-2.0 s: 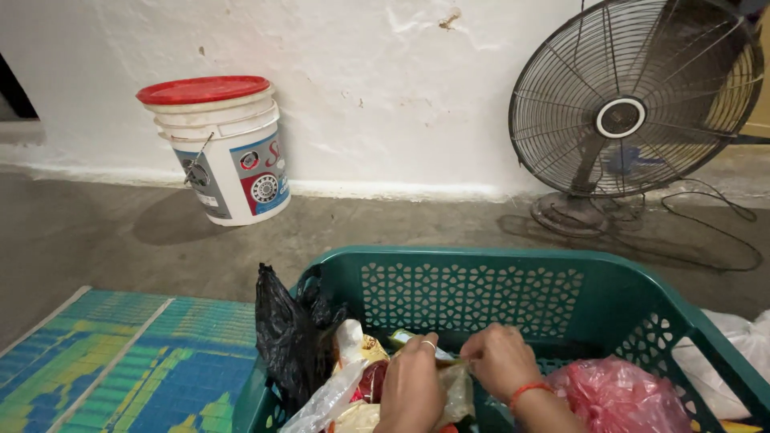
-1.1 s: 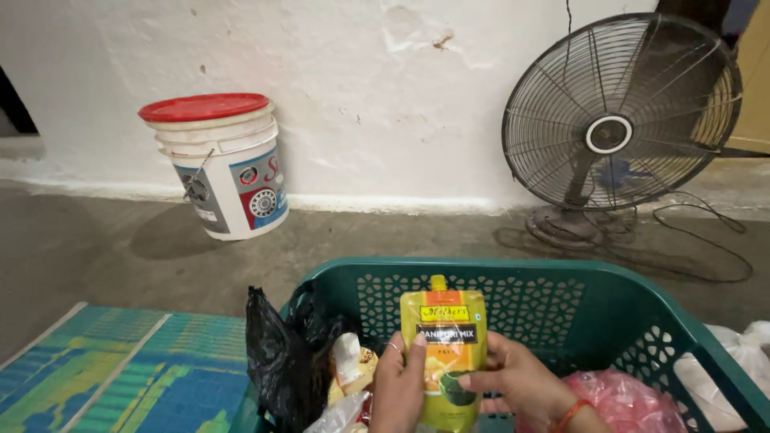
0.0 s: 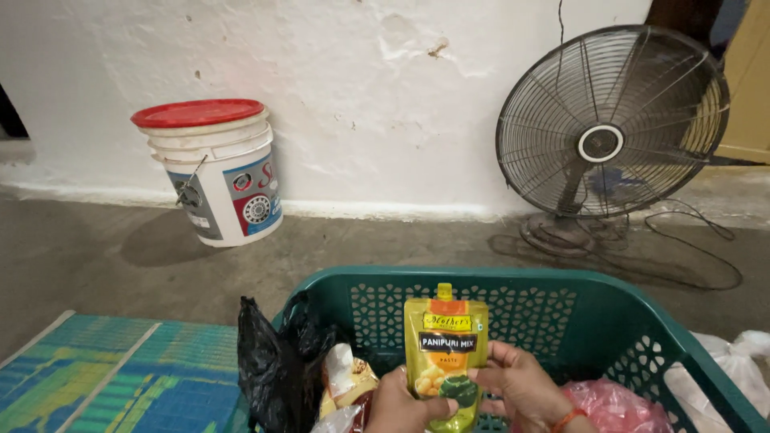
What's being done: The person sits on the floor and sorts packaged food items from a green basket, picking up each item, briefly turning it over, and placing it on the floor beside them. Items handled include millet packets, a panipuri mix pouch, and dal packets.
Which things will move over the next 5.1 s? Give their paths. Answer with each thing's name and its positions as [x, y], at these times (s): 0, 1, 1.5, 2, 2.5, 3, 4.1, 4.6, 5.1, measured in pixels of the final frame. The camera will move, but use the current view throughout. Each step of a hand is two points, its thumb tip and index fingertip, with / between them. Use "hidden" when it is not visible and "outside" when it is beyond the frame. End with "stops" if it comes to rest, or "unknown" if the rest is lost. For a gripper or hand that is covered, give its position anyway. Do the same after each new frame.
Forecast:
yellow-green panipuri mix pouch: [446, 361] [448, 355] [452, 356] [475, 364] [586, 382] [612, 405] [607, 393] [613, 399] [628, 405]
left hand: [454, 407]/[449, 372] [463, 417]/[459, 359] [457, 416]/[451, 367] [464, 420]/[467, 373] outside/[560, 388] outside/[566, 393] outside/[549, 380] outside/[552, 383] outside/[556, 391]
right hand: [471, 371]/[465, 353] [465, 396]/[458, 352] [468, 395]/[463, 366] [490, 396]/[486, 380] outside/[598, 397] outside/[635, 423] outside/[631, 415] outside/[641, 421] outside

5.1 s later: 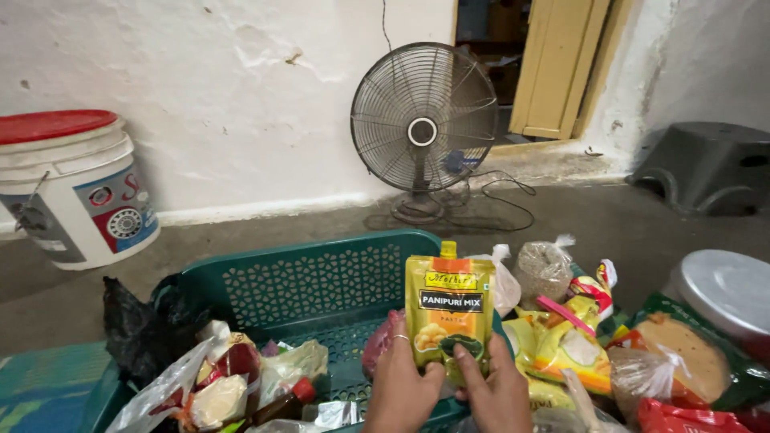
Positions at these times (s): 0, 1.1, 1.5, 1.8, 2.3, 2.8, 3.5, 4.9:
yellow-green panipuri mix pouch: [449, 315] [541, 381] [575, 405] hidden hidden hidden hidden hidden
pink plastic bag: [383, 346] [383, 346] [383, 346] [383, 346] [391, 304] [379, 297] [355, 299] [340, 297]

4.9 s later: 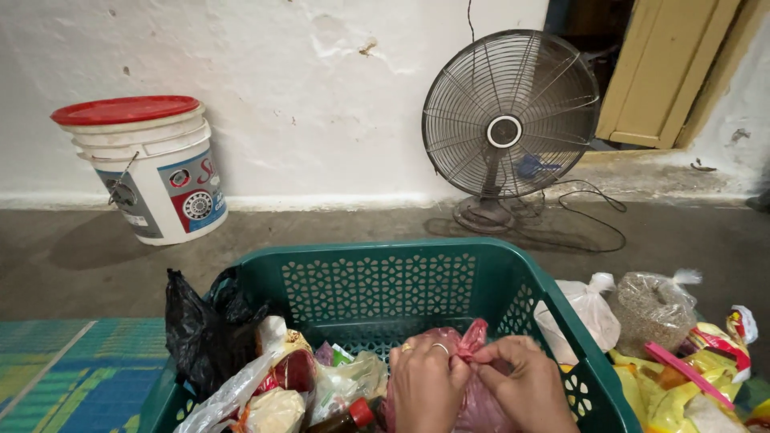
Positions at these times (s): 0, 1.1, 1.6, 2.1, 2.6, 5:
pink plastic bag: [467, 382] [454, 382] [529, 379] hidden hidden hidden
left hand: [457, 358]/[447, 358] [465, 370]/[460, 363] [525, 280]/[512, 283] unknown
right hand: [479, 369]/[482, 355] [474, 378]/[468, 352] [541, 281]/[528, 263] outside outside outside

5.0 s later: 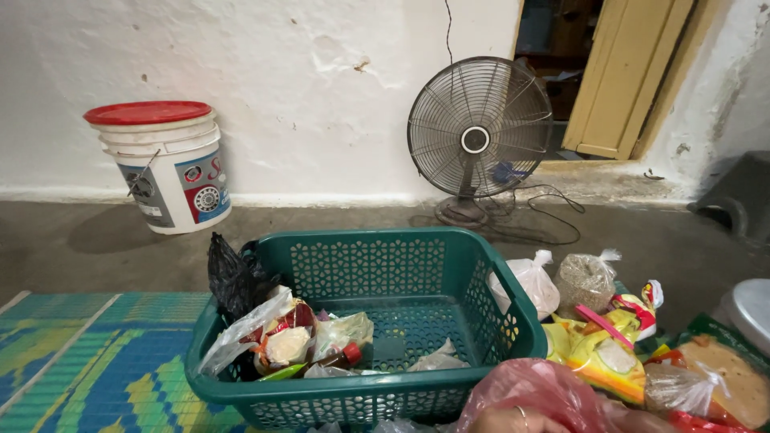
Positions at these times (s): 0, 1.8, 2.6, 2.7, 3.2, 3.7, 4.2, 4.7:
pink plastic bag: [535, 399] [539, 408] outside outside outside outside outside outside
right hand: [478, 304]/[449, 316] [609, 389]/[567, 393] outside outside outside/[617, 424] [688, 431]/[678, 426] outside/[682, 414] outside

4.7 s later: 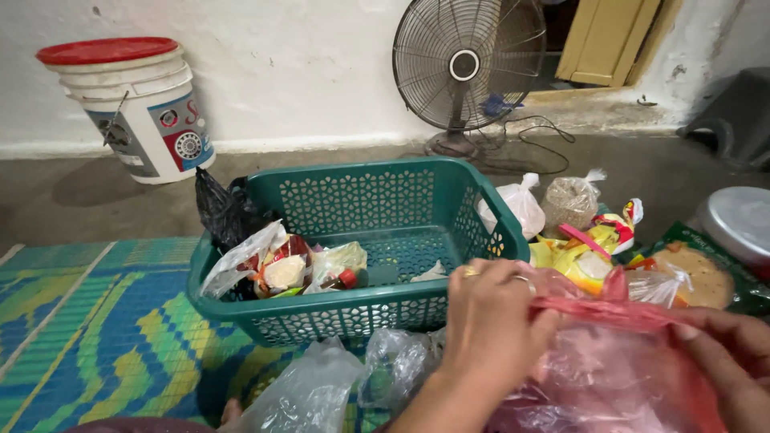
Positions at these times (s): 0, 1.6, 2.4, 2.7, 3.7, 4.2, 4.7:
pink plastic bag: [602, 361] [584, 338] [590, 328] [586, 317] [498, 347] [395, 312] [391, 254]
maroon and white Daliya packet: hidden [588, 338] [524, 340] [525, 334] [588, 280] [484, 292] [509, 281]
left hand: [555, 312]/[552, 295] [533, 325]/[503, 312] [500, 370]/[485, 333] [496, 365]/[488, 322] [410, 356]/[405, 351] [383, 317]/[390, 289] [476, 314]/[482, 249]

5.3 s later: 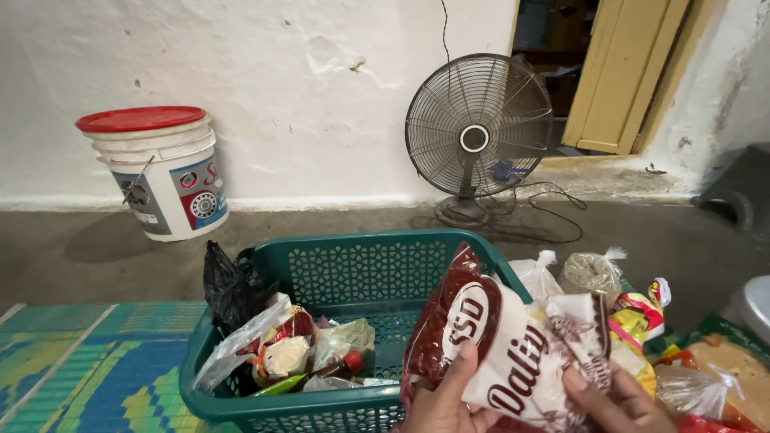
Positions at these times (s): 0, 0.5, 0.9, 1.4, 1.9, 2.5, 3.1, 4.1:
pink plastic bag: [411, 397] [423, 409] [434, 420] outside outside [400, 390] [404, 399] [577, 398]
maroon and white Daliya packet: [511, 349] [525, 388] [523, 381] [515, 369] [519, 399] [519, 385] [562, 378] [647, 322]
left hand: [459, 334]/[478, 328] [470, 346]/[480, 351] [445, 328]/[458, 340] [430, 314]/[451, 324] [517, 319]/[498, 307] [479, 331]/[488, 340] outside/[544, 329] [624, 348]/[610, 278]
right hand: [574, 380]/[573, 356] [598, 393]/[595, 378] [620, 347]/[590, 355] [609, 353]/[600, 350] [548, 364]/[542, 357] [576, 363]/[553, 354] [605, 372]/[583, 368] [667, 326]/[659, 309]

